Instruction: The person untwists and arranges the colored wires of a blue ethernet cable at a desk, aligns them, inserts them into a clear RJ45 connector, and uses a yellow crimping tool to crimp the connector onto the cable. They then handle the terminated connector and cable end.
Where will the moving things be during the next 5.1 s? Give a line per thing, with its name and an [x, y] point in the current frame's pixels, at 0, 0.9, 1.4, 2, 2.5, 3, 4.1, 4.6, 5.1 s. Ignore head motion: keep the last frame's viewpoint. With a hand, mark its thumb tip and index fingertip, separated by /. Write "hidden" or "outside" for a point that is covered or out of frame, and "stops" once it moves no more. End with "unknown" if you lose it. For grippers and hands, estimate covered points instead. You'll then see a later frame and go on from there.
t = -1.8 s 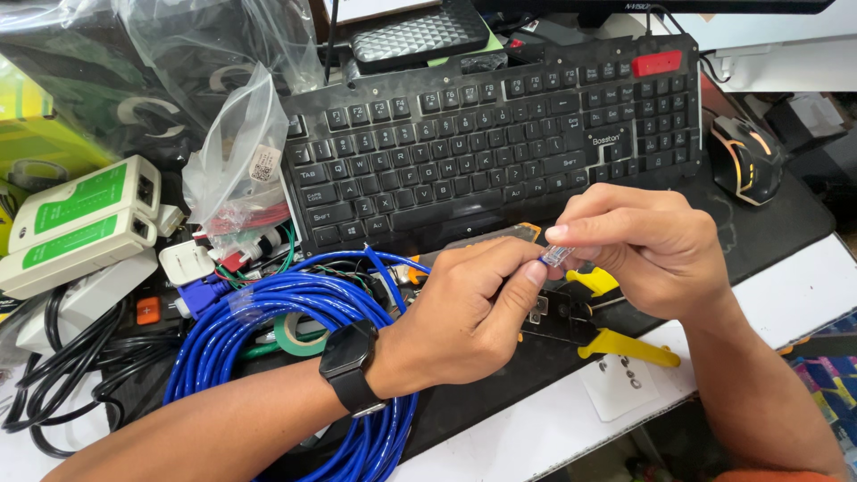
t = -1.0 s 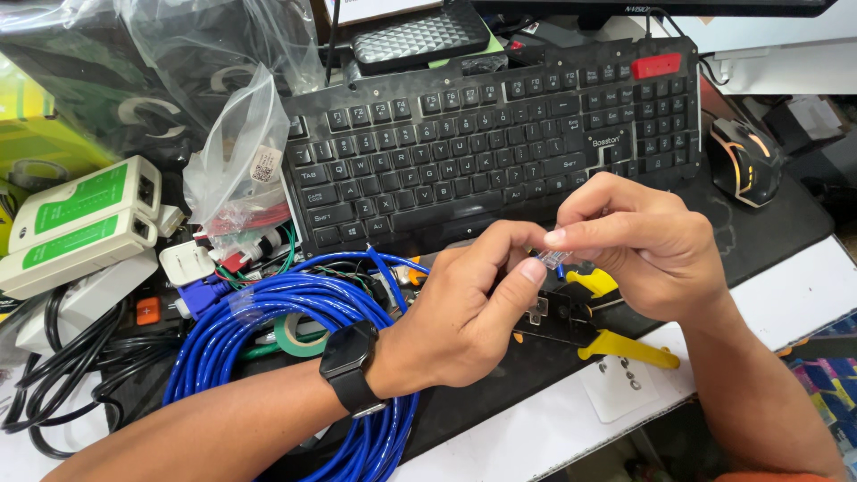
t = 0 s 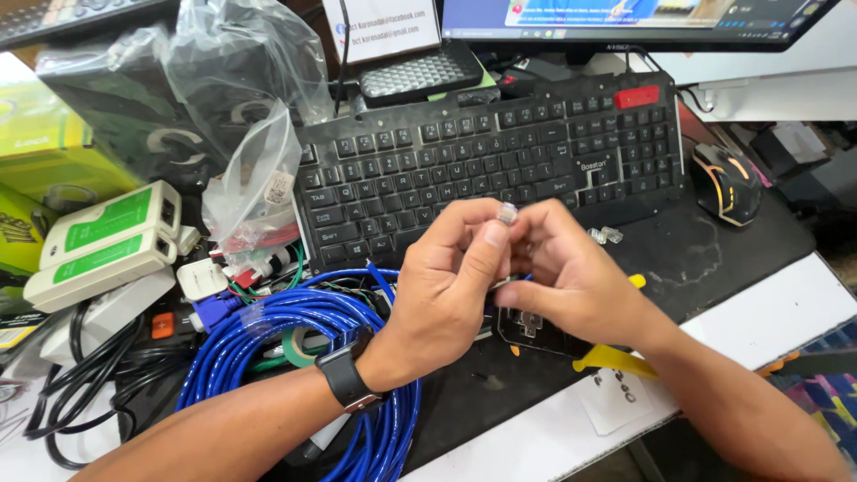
clear RJ45 connector: [508, 213] [485, 179] [481, 191] [468, 258] [467, 276] [461, 295] hidden [493, 245] [497, 266]
coiled blue ethernet cable: [301, 382] [303, 384] [306, 396] [320, 399] [330, 394] [332, 392] [324, 383] [332, 387] [337, 385]
left hand: [498, 235]/[514, 221] [480, 195]/[498, 187] [478, 206]/[485, 176] [458, 264]/[456, 240] [457, 292]/[466, 266] [449, 297]/[452, 286] [433, 304]/[453, 273] [479, 266]/[489, 216] [485, 278]/[502, 238]
right hand: [500, 298]/[503, 237] [486, 273]/[463, 249] [503, 250]/[471, 238] [508, 275]/[490, 256] [497, 294]/[486, 268] [498, 310]/[479, 287] [477, 278]/[474, 273] [528, 262]/[504, 280] [533, 281]/[502, 297]

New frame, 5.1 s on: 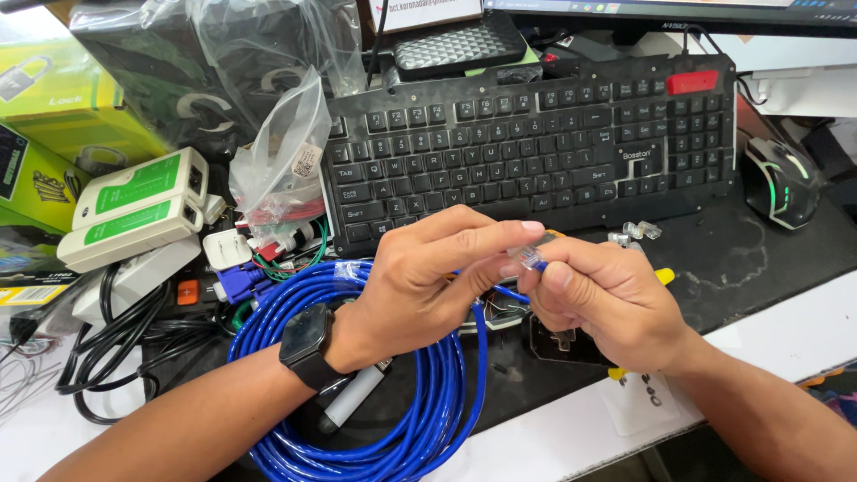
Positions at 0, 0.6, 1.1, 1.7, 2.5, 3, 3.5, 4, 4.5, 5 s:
clear RJ45 connector: [525, 256] [563, 313] [506, 289] [500, 289] [495, 278] [499, 286] [476, 292] [474, 302] hidden hidden
left hand: [512, 267]/[535, 228] [521, 309]/[567, 292] [472, 301]/[502, 247] [478, 300]/[491, 278] [526, 373]/[490, 342] [485, 309]/[498, 260] [472, 306]/[458, 298] [468, 310]/[457, 312] [474, 316]/[460, 321] [458, 313]/[452, 317]
right hand: [561, 273]/[526, 288] [552, 284]/[536, 293] [530, 298]/[522, 284] [522, 288]/[522, 268] [521, 280]/[515, 259] [516, 288]/[514, 269] [511, 299]/[493, 279] [504, 307]/[498, 295] [507, 309]/[507, 309] [502, 309]/[496, 306]

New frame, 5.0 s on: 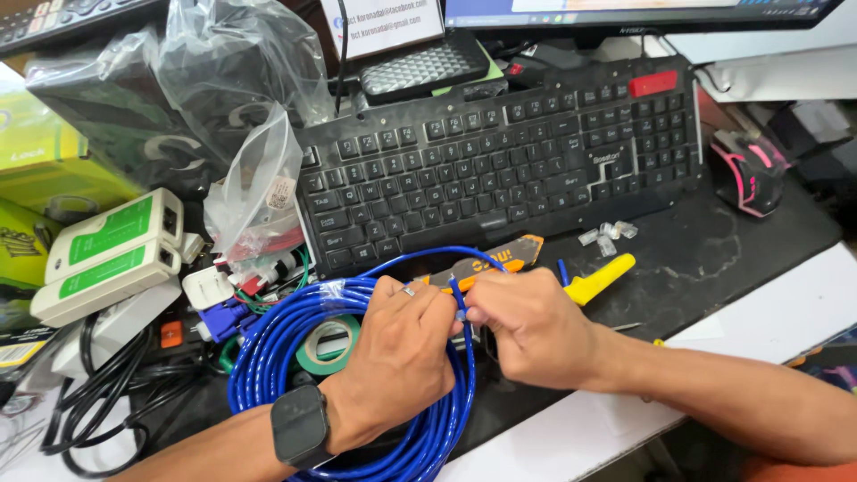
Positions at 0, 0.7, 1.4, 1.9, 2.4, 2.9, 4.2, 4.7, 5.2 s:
clear RJ45 connector: hidden [450, 296] hidden hidden [467, 291] [515, 253] [490, 301] stops
left hand: [448, 326]/[442, 331] [443, 305]/[438, 312] [452, 323]/[449, 326] [449, 329]/[447, 333] [478, 320]/[463, 297] [495, 294]/[486, 238] [495, 312]/[488, 278] [491, 309]/[475, 262] [492, 311]/[473, 262]
right hand: [491, 317]/[485, 316] [479, 304]/[474, 296] [496, 312]/[493, 313] [493, 320]/[489, 320] [499, 290]/[497, 298] [544, 263]/[519, 278] [514, 320]/[514, 307] stops

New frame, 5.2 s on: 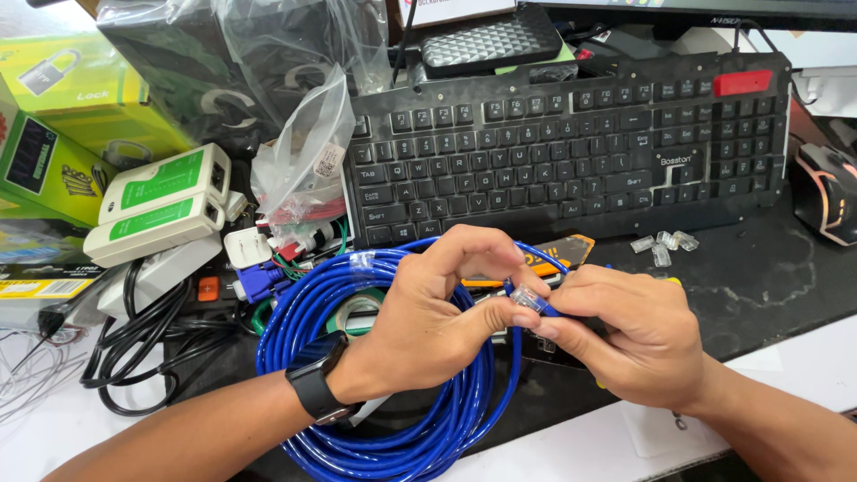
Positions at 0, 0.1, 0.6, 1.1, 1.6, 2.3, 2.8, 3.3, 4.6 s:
clear RJ45 connector: [529, 300] [529, 300] [547, 299] [556, 298] [539, 282] [543, 276] [541, 270] [543, 265] [540, 263]
yellow-handled crimping tool: [569, 355] [569, 355] [569, 355] [594, 371] [631, 416] [640, 416] stops
left hand: [529, 309]/[516, 255] [531, 309]/[517, 257] [539, 318]/[543, 285] [546, 309]/[552, 270] [540, 301]/[546, 262] [541, 298]/[546, 256] [541, 296]/[547, 249] [540, 296]/[545, 233] [539, 292]/[546, 248]
right hand: [544, 324]/[551, 309] [544, 325]/[551, 308] [574, 299]/[552, 298] [580, 286]/[579, 333] [577, 287]/[568, 332] [582, 275]/[568, 323] [579, 267]/[567, 314] [581, 265]/[563, 311] [581, 263]/[559, 307]

